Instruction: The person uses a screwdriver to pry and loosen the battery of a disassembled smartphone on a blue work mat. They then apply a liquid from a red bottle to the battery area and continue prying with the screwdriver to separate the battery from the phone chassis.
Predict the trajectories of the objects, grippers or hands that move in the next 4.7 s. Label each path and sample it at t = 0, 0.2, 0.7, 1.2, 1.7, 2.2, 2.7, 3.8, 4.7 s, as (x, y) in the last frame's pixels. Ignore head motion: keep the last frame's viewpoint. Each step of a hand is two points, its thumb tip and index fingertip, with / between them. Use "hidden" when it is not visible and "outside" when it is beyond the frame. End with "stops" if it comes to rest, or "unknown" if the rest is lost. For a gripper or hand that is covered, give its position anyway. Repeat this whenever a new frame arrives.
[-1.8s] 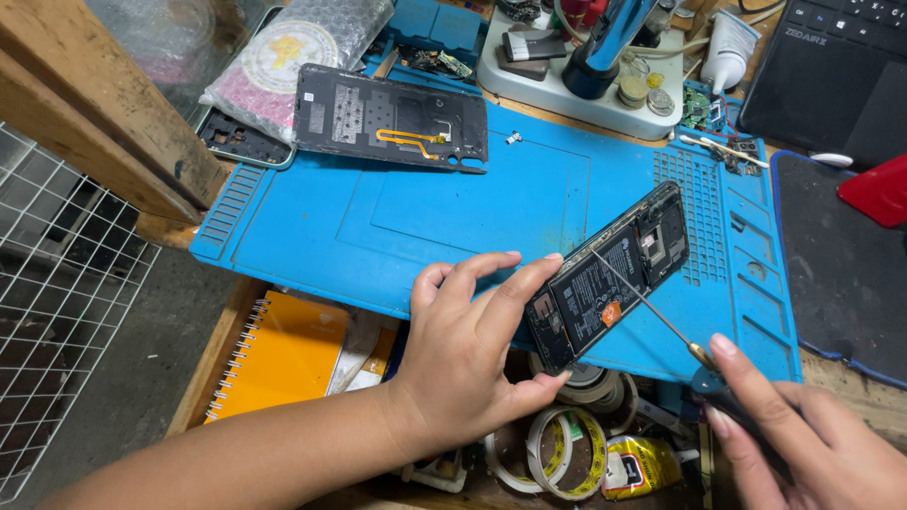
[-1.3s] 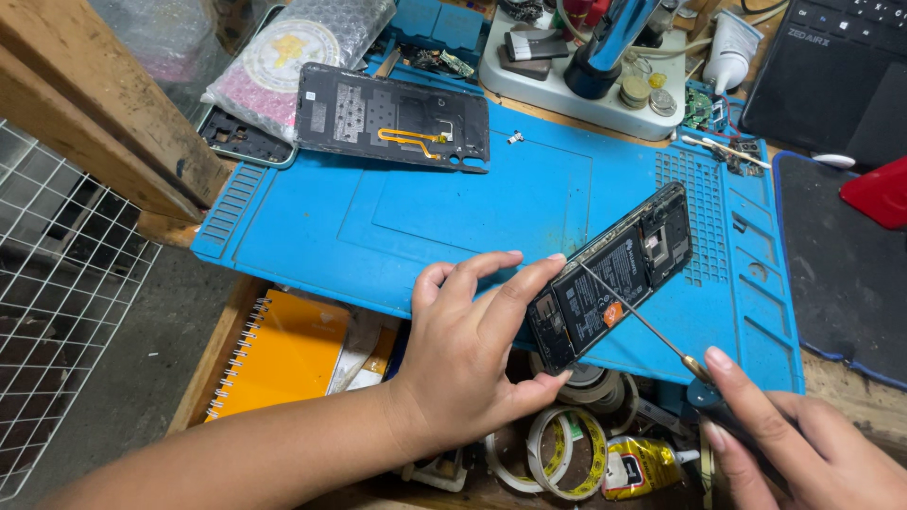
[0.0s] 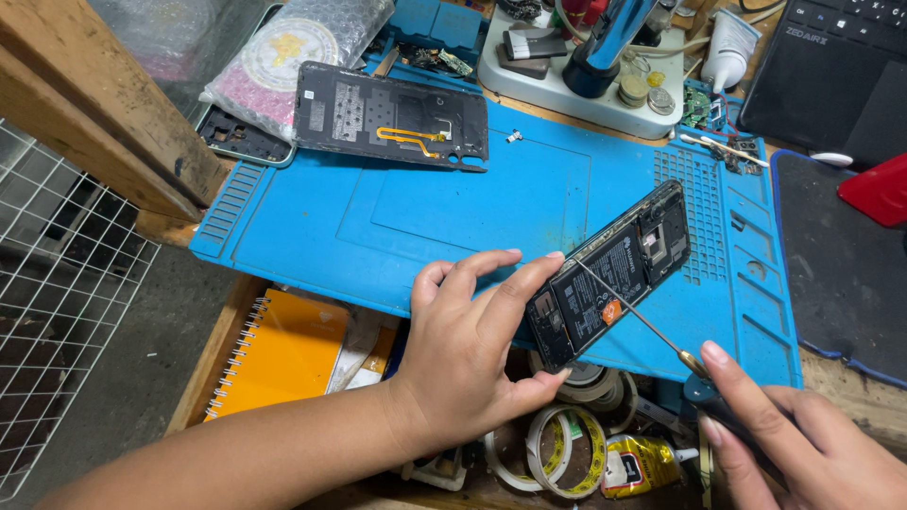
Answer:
opened black smartphone with exposed battery: (609, 276) (608, 276) (608, 275) (608, 275) (608, 275) (604, 263) (600, 268) stops
dark-handled screwdriver with brass collar: (690, 363) (691, 362) (695, 357) (692, 364) (698, 347) (698, 310) (689, 352) (648, 358) (662, 370)
left hand: (559, 377)/(554, 260) (559, 377)/(554, 259) (557, 379)/(552, 260) (557, 376)/(552, 260) (554, 373)/(554, 252) (521, 343)/(544, 209) (555, 295)/(549, 246) (552, 309)/(535, 260) (555, 314)/(541, 266)
right hand: (710, 424)/(711, 355) (710, 423)/(713, 356) (713, 419)/(718, 353) (710, 425)/(712, 357) (723, 411)/(719, 341) (727, 371)/(719, 306) (704, 418)/(712, 350) (661, 420)/(667, 357) (687, 445)/(684, 376)

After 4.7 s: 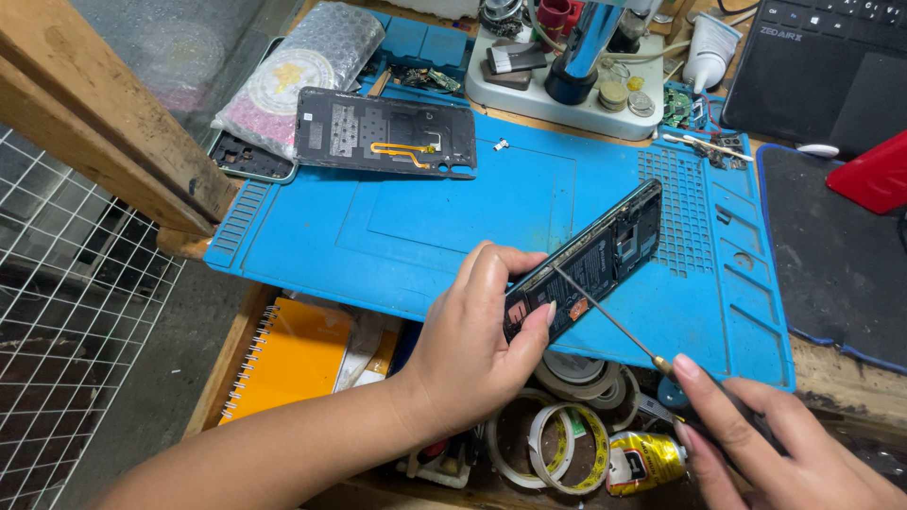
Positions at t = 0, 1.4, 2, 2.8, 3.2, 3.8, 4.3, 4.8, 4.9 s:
opened black smartphone with exposed battery: (585, 264) (616, 300) (617, 301) (604, 294) (569, 268) stops
dark-handled screwdriver with brass collar: (665, 367) (703, 344) (726, 327) (741, 343) (683, 357) (643, 360) (633, 360) stops
left hand: (547, 311)/(532, 266) (545, 296)/(565, 254) (547, 300)/(568, 260) (542, 299)/(553, 264) (537, 299)/(524, 255) (539, 320)/(548, 249) stops
right hand: (693, 441)/(686, 371) (732, 405)/(723, 343) (775, 392)/(746, 326) (763, 396)/(767, 332) (702, 418)/(712, 351) (665, 424)/(660, 357) (657, 422)/(652, 355) stops

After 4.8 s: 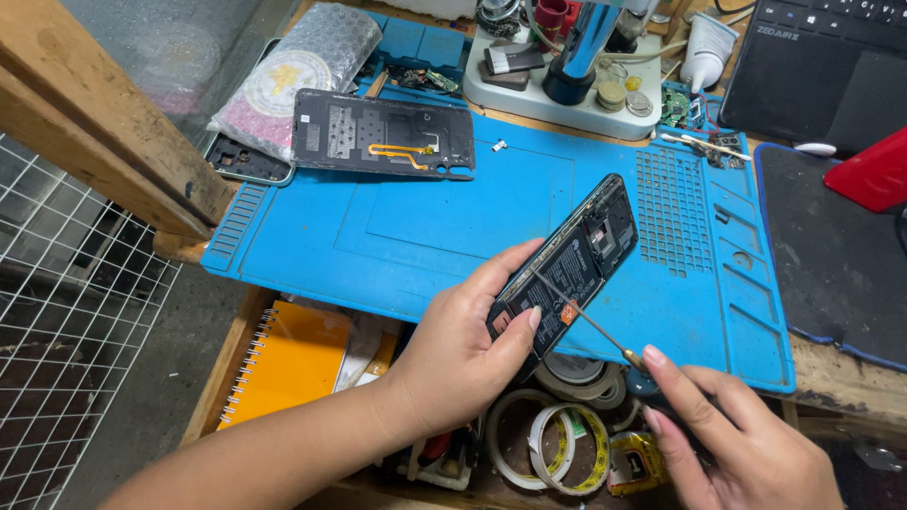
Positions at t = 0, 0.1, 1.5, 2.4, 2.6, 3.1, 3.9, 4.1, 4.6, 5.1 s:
dark-handled screwdriver with brass collar: (633, 360) (631, 359) (638, 362) (635, 362) (638, 359) (635, 360) (645, 361) (636, 375) (646, 364) (655, 355)
right hand: (655, 423)/(650, 356) (653, 420)/(650, 355) (658, 422)/(655, 357) (657, 423)/(653, 360) (660, 423)/(656, 357) (659, 423)/(653, 359) (665, 422)/(662, 361) (657, 432)/(654, 369) (669, 424)/(666, 364) (678, 422)/(672, 357)

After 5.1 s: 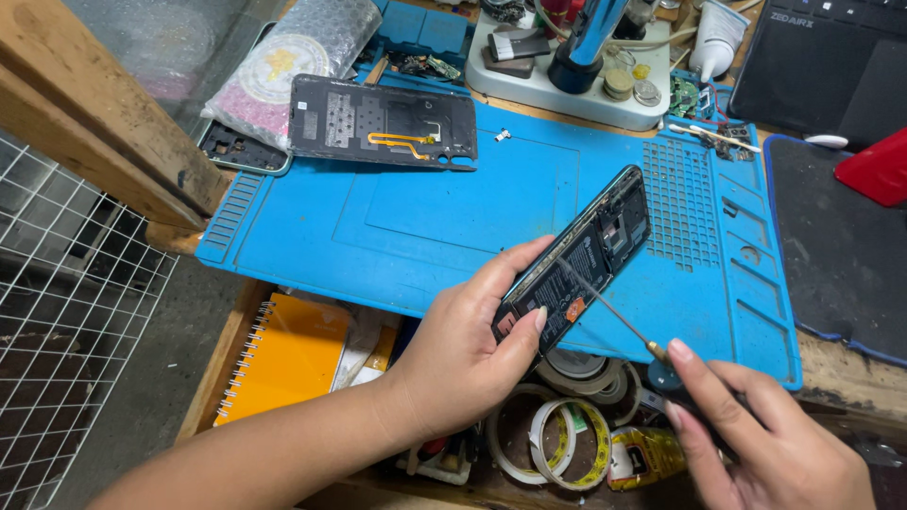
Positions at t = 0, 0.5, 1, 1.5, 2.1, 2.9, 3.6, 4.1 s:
dark-handled screwdriver with brass collar: (658, 350) (662, 349) (665, 345) (664, 342) (663, 341) (665, 339) (686, 328) (665, 345)
right hand: (679, 417)/(675, 352) (677, 413)/(676, 345) (684, 412)/(683, 342) (683, 409)/(686, 341) (685, 409)/(685, 341) (683, 407)/(683, 339) (699, 388)/(710, 324) (687, 407)/(689, 345)

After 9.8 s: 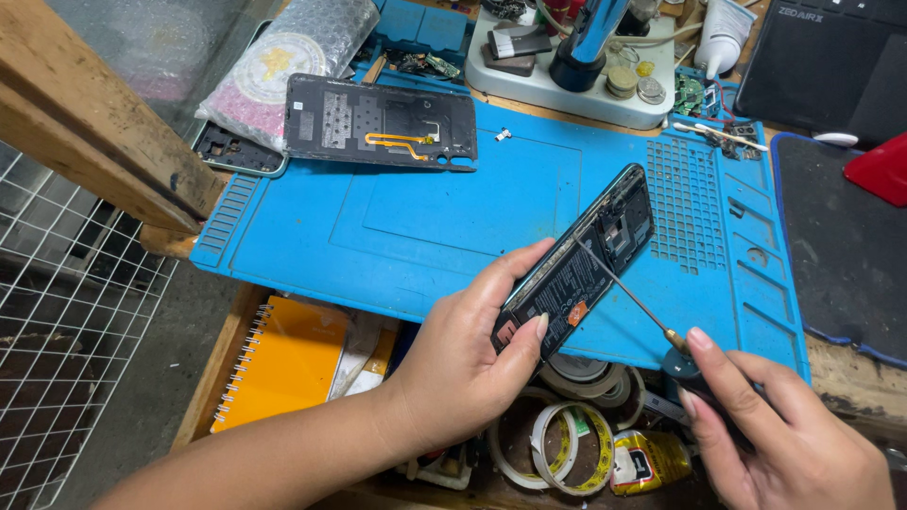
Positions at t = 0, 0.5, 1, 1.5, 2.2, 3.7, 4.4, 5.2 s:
opened black smartphone with exposed battery: (574, 262) (575, 264) (574, 264) (550, 310) (550, 316) (555, 325) stops
dark-handled screwdriver with brass collar: (676, 340) (673, 338) (674, 339) (876, 339) (701, 397) (688, 412) stops
left hand: (542, 326)/(550, 248) (542, 326)/(551, 250) (538, 325)/(550, 250) (506, 268)/(528, 227) (548, 247)/(564, 196) (563, 436)/(593, 294) stops
right hand: (692, 403)/(697, 339) (690, 404)/(693, 338) (692, 404)/(694, 338) (852, 395)/(906, 348) (725, 466)/(721, 395) (727, 489)/(706, 430) (728, 481)/(710, 424) (724, 493)/(704, 428)

